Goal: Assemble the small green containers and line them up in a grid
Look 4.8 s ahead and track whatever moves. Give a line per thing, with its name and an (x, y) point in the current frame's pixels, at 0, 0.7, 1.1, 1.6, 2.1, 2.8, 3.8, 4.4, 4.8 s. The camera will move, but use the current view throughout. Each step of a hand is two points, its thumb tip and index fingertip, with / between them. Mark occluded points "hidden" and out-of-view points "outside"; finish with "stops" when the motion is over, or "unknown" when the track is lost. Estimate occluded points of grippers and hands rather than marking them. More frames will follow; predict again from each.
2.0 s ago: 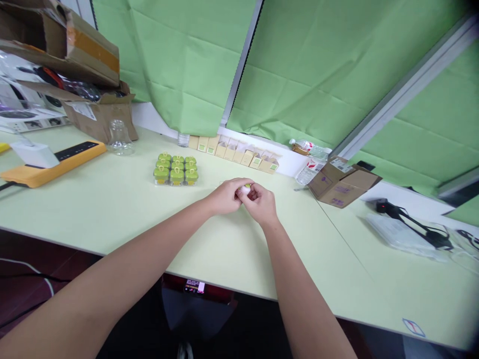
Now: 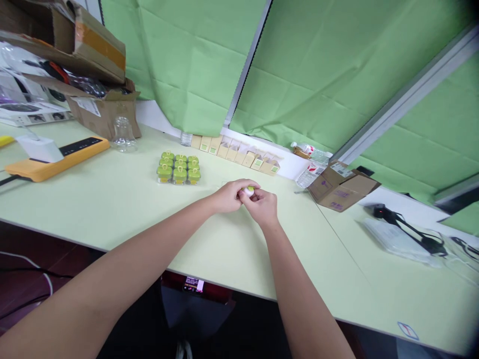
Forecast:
small pinkish-white insert: (249, 191) (249, 193) (261, 186) (259, 188) (250, 197) (250, 199) hidden hidden hidden
left hand: (240, 200)/(261, 188) (245, 202)/(258, 190) (249, 199)/(250, 185) (253, 204)/(247, 197) (239, 195)/(245, 184) (238, 190)/(238, 197) (244, 196)/(235, 202) (244, 196)/(245, 197) (247, 187)/(253, 190)
right hand: (241, 193)/(251, 204) (244, 195)/(250, 205) (255, 188)/(257, 183) (257, 185)/(254, 190) (247, 199)/(251, 193) (246, 202)/(248, 195) (245, 192)/(243, 192) (246, 194)/(248, 193) (250, 191)/(252, 189)

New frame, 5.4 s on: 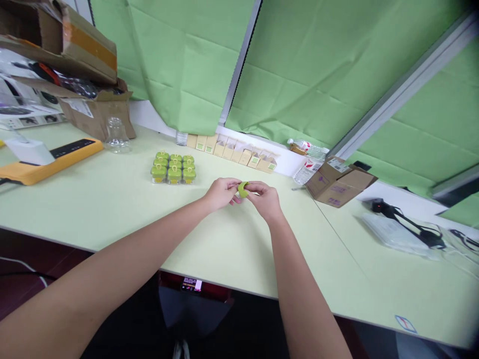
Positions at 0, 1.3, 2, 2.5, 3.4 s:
small green container lid: (242, 189) (246, 184) (243, 184) (243, 186) (235, 182)
left hand: (242, 187)/(245, 186) (242, 182)/(243, 183) (243, 181)/(241, 187) (246, 177)/(248, 181) (234, 174)/(236, 179)
right hand: (242, 191)/(244, 189) (244, 185)/(244, 183) (245, 187)/(244, 184) (247, 185)/(248, 189) (261, 202)/(257, 200)

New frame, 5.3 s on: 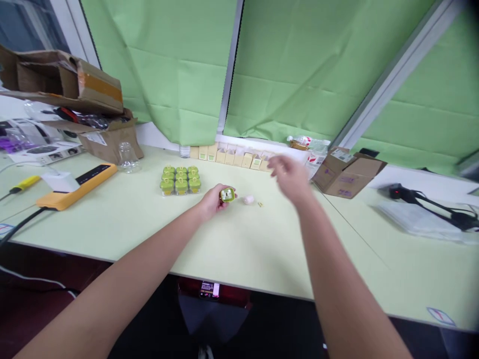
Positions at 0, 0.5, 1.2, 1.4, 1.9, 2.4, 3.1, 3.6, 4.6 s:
small green container lid: (228, 194) (228, 194) (231, 197) (231, 198) (231, 198) (232, 199) (233, 200) (237, 196) (239, 194)
tiny green plug: (260, 204) hidden hidden hidden (264, 199) (238, 194) hidden hidden hidden
left hand: (229, 188)/(235, 191) (229, 188)/(233, 191) (238, 197)/(239, 196) (235, 201)/(237, 196) (234, 201)/(236, 196) (233, 200)/(237, 198) (235, 204)/(242, 194) (238, 192)/(242, 194) (241, 194)/(241, 192)

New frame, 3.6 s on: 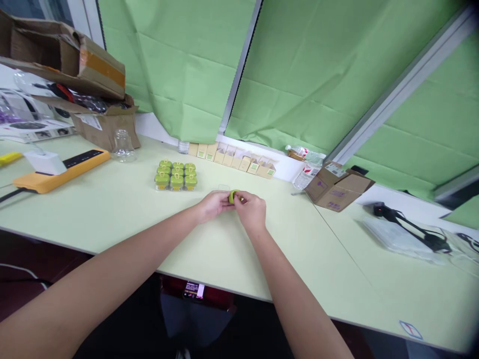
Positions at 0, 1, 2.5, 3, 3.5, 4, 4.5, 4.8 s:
small green container lid: (233, 197) (234, 196) (230, 204) (232, 201) (234, 200) (238, 198) (243, 192) (241, 192)
left hand: (234, 194)/(238, 196) (237, 196)/(237, 195) (233, 205)/(233, 206) (227, 204)/(227, 206) (228, 202)/(231, 204) (235, 200)/(231, 200) stops

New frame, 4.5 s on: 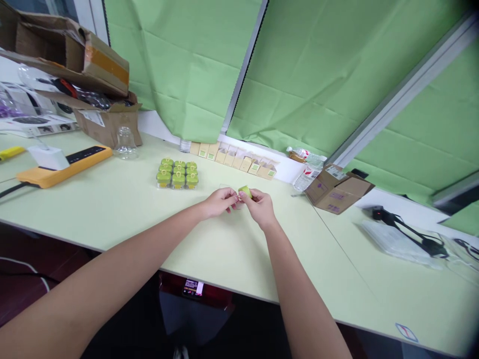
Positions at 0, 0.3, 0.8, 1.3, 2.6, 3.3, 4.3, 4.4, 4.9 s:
small green container lid: (245, 192) (243, 192) (240, 195) (233, 187) (236, 195) (235, 192) (233, 190) stops
small pinkish-white insert: hidden hidden hidden (240, 204) (243, 196) (245, 193) (241, 192) stops
left hand: (242, 198)/(237, 201) (240, 199)/(235, 201) (242, 200)/(237, 207) (229, 193)/(229, 198) (230, 196)/(230, 202) (235, 190)/(234, 190) (234, 189)/(232, 189) (234, 189)/(231, 189) (231, 193)/(232, 193)
right hand: (241, 193)/(240, 199) (238, 196)/(239, 196) (236, 196)/(236, 200) (238, 208)/(237, 201) (242, 197)/(242, 190) (243, 195)/(245, 188) (239, 196)/(243, 188) (238, 197)/(242, 189) (235, 197)/(239, 188)

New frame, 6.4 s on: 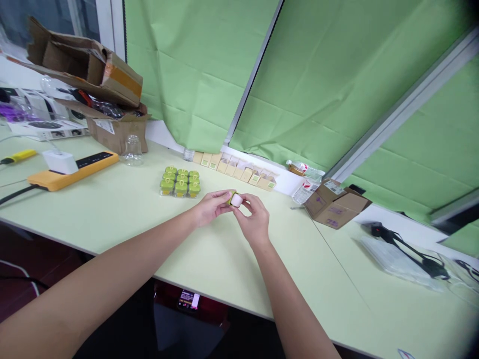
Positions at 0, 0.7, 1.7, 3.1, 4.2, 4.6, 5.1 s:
left hand: (232, 194)/(236, 192) (232, 193)/(236, 192) (228, 189)/(231, 193) (234, 198)/(232, 200) (233, 198)/(232, 199) (232, 197)/(230, 200) (230, 196)/(228, 201)
right hand: (236, 206)/(238, 198) (233, 208)/(240, 196) (238, 203)/(239, 203) (237, 206)/(234, 203) (244, 206)/(240, 200) (260, 212)/(262, 213) (251, 211)/(243, 210)

